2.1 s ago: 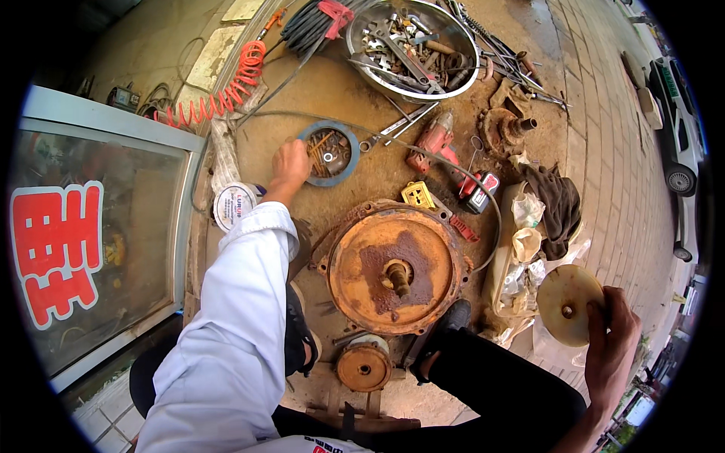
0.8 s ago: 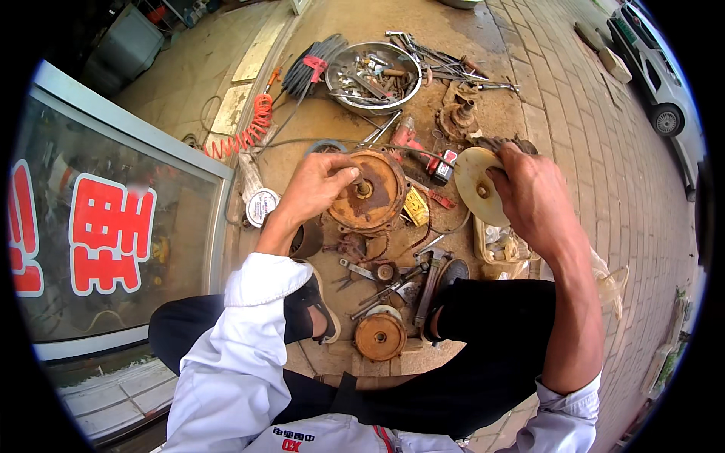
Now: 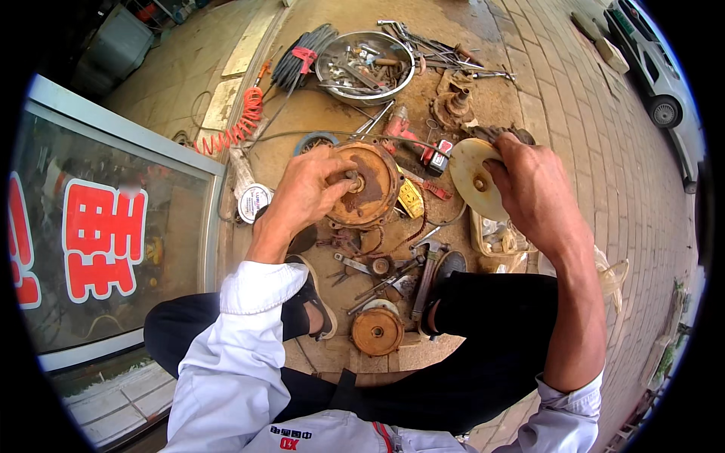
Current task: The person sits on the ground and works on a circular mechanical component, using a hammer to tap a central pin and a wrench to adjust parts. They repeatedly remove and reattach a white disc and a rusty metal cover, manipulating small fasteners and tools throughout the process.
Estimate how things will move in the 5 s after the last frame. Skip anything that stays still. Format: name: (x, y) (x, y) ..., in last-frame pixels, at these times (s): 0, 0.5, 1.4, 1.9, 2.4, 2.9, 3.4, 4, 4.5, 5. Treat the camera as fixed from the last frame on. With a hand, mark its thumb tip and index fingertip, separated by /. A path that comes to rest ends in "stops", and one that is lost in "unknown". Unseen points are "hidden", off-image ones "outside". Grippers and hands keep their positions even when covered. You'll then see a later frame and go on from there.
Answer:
white plastic disc: (479, 181) (481, 182) (477, 183) (475, 183) (481, 185) (458, 177) (372, 158) (359, 185) (360, 188) (364, 192)
left hand: (351, 186)/(352, 165) (352, 186)/(351, 165) (355, 184)/(357, 166) (355, 188)/(357, 167) (349, 191)/(353, 175) (352, 186)/(357, 169) (307, 148)/(306, 132) (322, 184)/(323, 173) (328, 186)/(328, 176) (336, 144)/(337, 153)
right hand: (495, 165)/(504, 164) (495, 166)/(505, 165) (493, 169)/(501, 166) (492, 167)/(504, 167) (497, 169)/(506, 168) (474, 160)/(483, 159) (396, 133)/(399, 142) (387, 178)/(390, 184) (389, 188)/(393, 194) (370, 150)/(389, 147)

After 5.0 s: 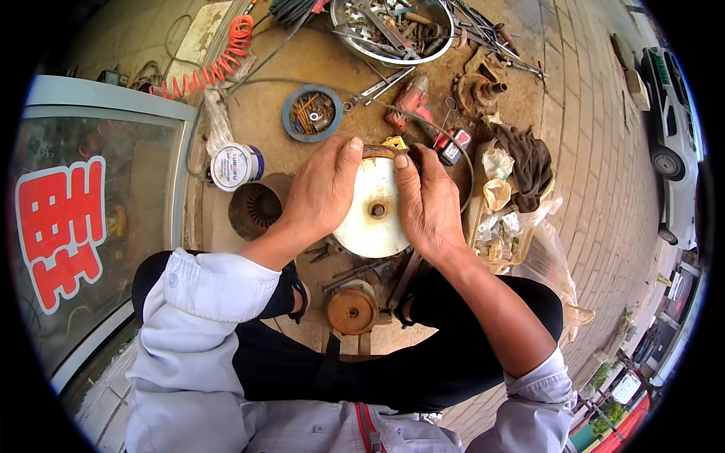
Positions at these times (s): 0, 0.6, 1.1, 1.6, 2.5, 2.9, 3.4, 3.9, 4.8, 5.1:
claw hammer: (403, 282) (403, 282) (403, 282) (403, 282) (403, 282) (403, 282) (403, 282) (405, 266) (456, 338) (439, 285)
left hand: (353, 143)/(347, 141) (354, 158)/(345, 143) (344, 177)/(357, 145) (367, 208)/(378, 185) (360, 173)/(347, 137) (361, 172)/(352, 135) (354, 175)/(333, 131) (346, 229)/(359, 152) (355, 224)/(364, 159) (356, 223)/(363, 159)
right hand: (397, 160)/(415, 150) (386, 160)/(405, 157) (402, 221)/(407, 152) (382, 236)/(393, 163) (385, 243)/(398, 163) (387, 242)/(401, 163) (389, 217)/(420, 147) (393, 257)/(408, 260) (451, 265)/(462, 264) (444, 250)/(465, 247)

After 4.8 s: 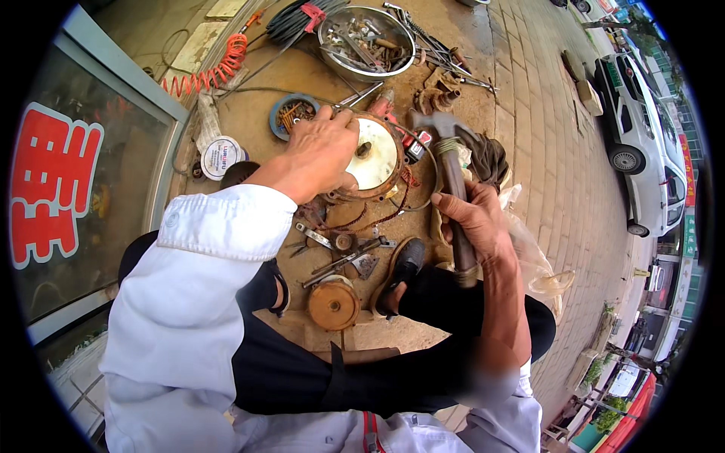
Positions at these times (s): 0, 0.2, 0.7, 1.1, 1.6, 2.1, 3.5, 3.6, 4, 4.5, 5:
white plastic disc: (372, 154) (373, 153) (372, 157) (373, 154) (360, 152) (360, 152) (359, 155) (361, 157) (371, 175) (379, 194) (377, 191)
claw hammer: (453, 187) (427, 166) (411, 173) (445, 191) (386, 256) (365, 265) hidden hidden hidden hidden hidden
left hand: (343, 184)/(352, 128) (344, 183)/(351, 128) (344, 183)/(349, 131) (344, 184)/(349, 130) (299, 60)/(298, 42) (288, 65)/(284, 52) (280, 116)/(282, 111) (282, 117)/(286, 111) (286, 116)/(292, 110) (293, 124)/(300, 115) (293, 122)/(298, 113)
right hand: (432, 197)/(440, 202) (423, 198)/(440, 193) (412, 204)/(430, 199) (426, 209)/(435, 217) (378, 264)/(387, 262) (370, 262)/(379, 259) (329, 210)/(387, 137) (331, 215)/(389, 140) (377, 190)/(433, 153) (404, 192)/(436, 170) (401, 183)/(431, 171)

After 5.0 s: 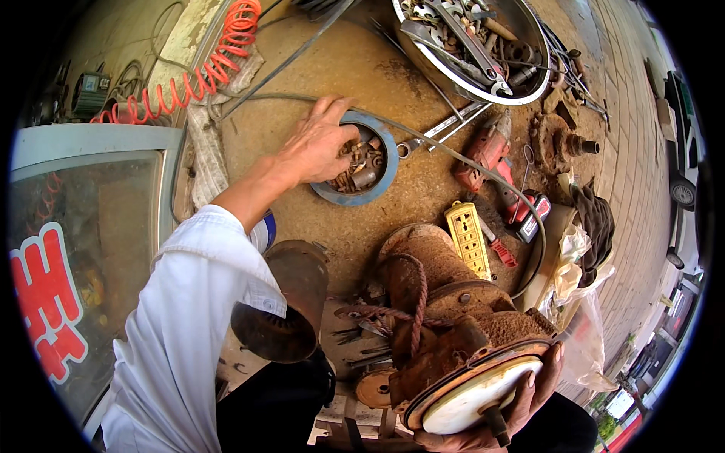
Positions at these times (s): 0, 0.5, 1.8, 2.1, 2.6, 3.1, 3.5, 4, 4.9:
left hand: (342, 156)/(349, 140) (347, 157)/(370, 139) (338, 155)/(361, 150) (349, 168)/(369, 154) (356, 155)/(357, 126) (347, 163)/(350, 144) (345, 176)/(353, 151) (351, 164)/(352, 155) (361, 164)/(354, 154)
right hand: (516, 378)/(557, 342) (507, 387)/(549, 353) (486, 400)/(532, 364) (465, 406)/(529, 366) (489, 395)/(540, 357) (516, 382)/(554, 347) (485, 402)/(544, 359) (422, 418)/(535, 363) (419, 420)/(533, 365)

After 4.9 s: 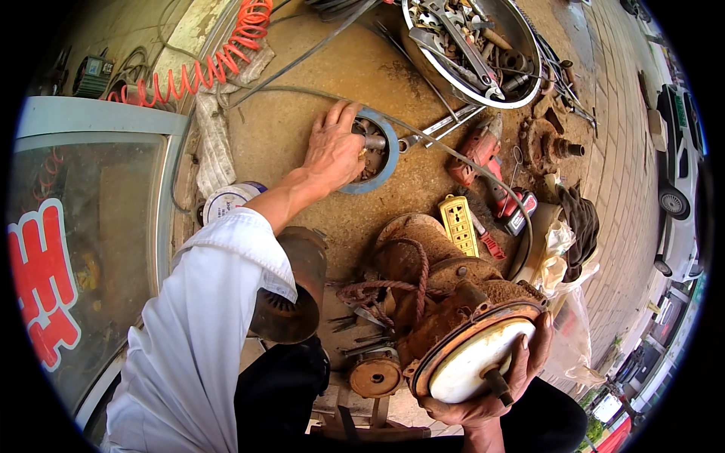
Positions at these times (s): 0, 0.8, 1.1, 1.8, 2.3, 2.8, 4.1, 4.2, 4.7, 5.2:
small metal pin: hidden hidden hidden hidden hidden hidden (444, 324) (443, 320) (454, 316) (459, 319)
left hand: (359, 157)/(353, 148) (344, 140)/(344, 136) (350, 163)/(344, 152) (352, 153)/(354, 146) (348, 158)/(350, 156) (456, 133)/(462, 118) (441, 338)/(444, 310) (440, 333)/(441, 305) (454, 327)/(449, 301) (458, 330)/(455, 306)

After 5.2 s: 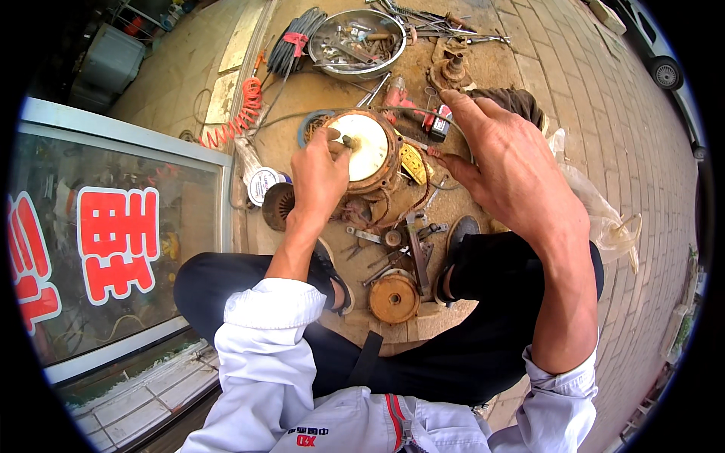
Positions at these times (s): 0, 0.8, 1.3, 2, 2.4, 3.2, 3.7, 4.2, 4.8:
left hand: (346, 150)/(335, 136) (343, 155)/(339, 148) (349, 153)/(342, 147) stops
right hand: (454, 158)/(453, 96) (468, 164)/(469, 116) (475, 170)/(469, 114) (477, 170)/(466, 116) (470, 167)/(468, 121) (467, 168)/(466, 117) (471, 177)/(464, 120) (472, 177)/(462, 119) (472, 179)/(464, 126)

